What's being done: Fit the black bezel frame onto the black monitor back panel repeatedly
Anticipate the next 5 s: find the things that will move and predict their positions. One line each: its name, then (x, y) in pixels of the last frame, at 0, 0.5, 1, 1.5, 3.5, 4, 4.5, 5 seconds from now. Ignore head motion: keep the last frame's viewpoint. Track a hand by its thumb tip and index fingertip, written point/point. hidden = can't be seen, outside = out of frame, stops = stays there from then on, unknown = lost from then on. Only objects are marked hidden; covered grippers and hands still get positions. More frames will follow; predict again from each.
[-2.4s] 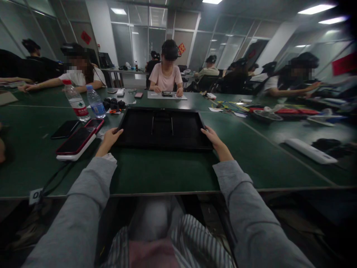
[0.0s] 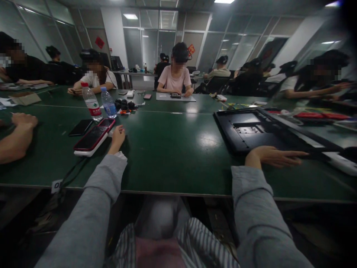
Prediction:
black bezel frame: (271, 130) (230, 111) (185, 114) (168, 125) (162, 82) (166, 90) (172, 115) (169, 124)
black monitor back panel: (255, 131) (255, 131) (255, 131) (255, 131) hidden hidden (169, 127) (169, 127)
right hand: (275, 147)/(306, 153) (241, 126)/(253, 117) (231, 124)/(241, 117) (208, 135)/(207, 131) unknown

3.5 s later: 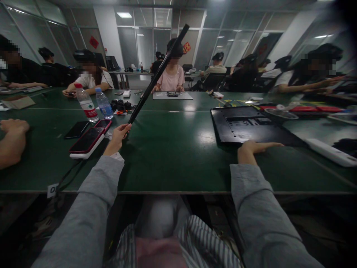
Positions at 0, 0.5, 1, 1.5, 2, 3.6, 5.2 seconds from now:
black bezel frame: (156, 80) (160, 89) (168, 113) (165, 123) (165, 125) (166, 126) (168, 130)
left hand: (132, 125)/(129, 127) (135, 126)/(130, 127) (138, 135)/(135, 132) (135, 142)/(132, 138) (136, 141)/(134, 138) (129, 133)/(124, 134) (124, 128)/(123, 133)

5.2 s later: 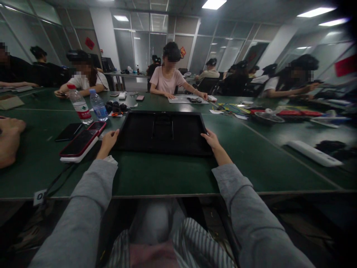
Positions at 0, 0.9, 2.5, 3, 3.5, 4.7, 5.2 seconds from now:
black bezel frame: (163, 132) (221, 124) (183, 107) (159, 123) (159, 129) stops
black monitor back panel: (163, 132) (221, 125) (238, 128) stops
left hand: (119, 131)/(118, 135) (119, 132)/(119, 133) (119, 130)/(117, 127) (119, 131)/(119, 129) (121, 136)/(119, 137) (138, 142)/(134, 135) (138, 142)/(134, 141)
right hand: (200, 133)/(200, 127) (238, 142)/(253, 141) (210, 126)/(219, 115) (197, 134)/(204, 125) (197, 137)/(196, 130) (200, 139)/(199, 132) (224, 131)/(237, 124)

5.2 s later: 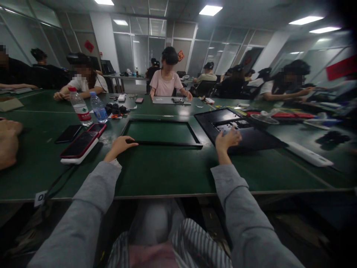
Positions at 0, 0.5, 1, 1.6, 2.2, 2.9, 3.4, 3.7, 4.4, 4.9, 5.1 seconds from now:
black bezel frame: (160, 132) (158, 114) (155, 103) (164, 117) (168, 126) (167, 128) (162, 128) stops
black monitor back panel: (235, 130) (235, 130) (206, 126) (167, 129) (167, 129) (166, 129) (162, 129) stops
left hand: (138, 144)/(134, 142) (134, 134)/(130, 134) (130, 129)/(126, 130) (135, 137)/(131, 134) (140, 142)/(139, 140) (128, 134)/(125, 130) (123, 135)/(121, 135) stops
right hand: (221, 133)/(234, 126) (243, 149)/(263, 150) (216, 135)/(230, 128) (216, 122)/(208, 124) (206, 137)/(206, 130) (205, 137)/(205, 132) (201, 136)/(202, 131) stops

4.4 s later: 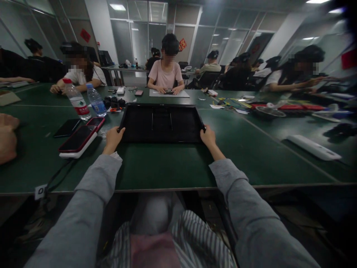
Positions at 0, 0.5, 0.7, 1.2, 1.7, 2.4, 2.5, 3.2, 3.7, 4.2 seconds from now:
black bezel frame: (162, 122) (161, 122) (162, 122) (161, 126) (163, 127) (163, 128) (162, 127) (193, 119) (237, 121) (256, 115)
black monitor back panel: (162, 123) (161, 123) (162, 123) (161, 127) (163, 128) (163, 129) (162, 128) (193, 119) (237, 121) (243, 123)
left hand: (124, 129)/(121, 129) (122, 130)/(120, 130) (123, 129)/(120, 130) (120, 127)/(118, 131) (121, 128)/(118, 133) (116, 127)/(116, 132) (115, 128)/(116, 131) (115, 130)/(114, 130) stops
right hand: (202, 130)/(203, 125) (202, 130)/(202, 124) (202, 130)/(202, 125) (200, 129)/(200, 125) (200, 127)/(200, 123) (198, 126)/(198, 121) (197, 129)/(199, 122) (217, 129)/(222, 123) (245, 142)/(264, 143) (254, 137)/(283, 131)

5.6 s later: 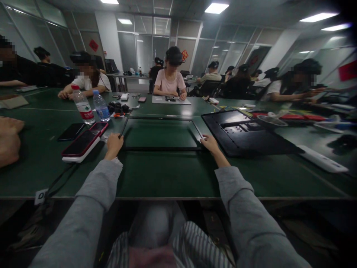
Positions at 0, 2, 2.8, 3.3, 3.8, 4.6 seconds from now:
black bezel frame: (162, 132) (170, 114) (161, 88) (168, 117) (168, 128) (166, 129)
black monitor back panel: (244, 132) hidden hidden (168, 130) stops
left hand: (123, 137)/(122, 136) (140, 136)/(135, 135) (133, 129)/(128, 130) (139, 139)/(133, 136) (140, 143)/(137, 140) (129, 135)/(129, 129)

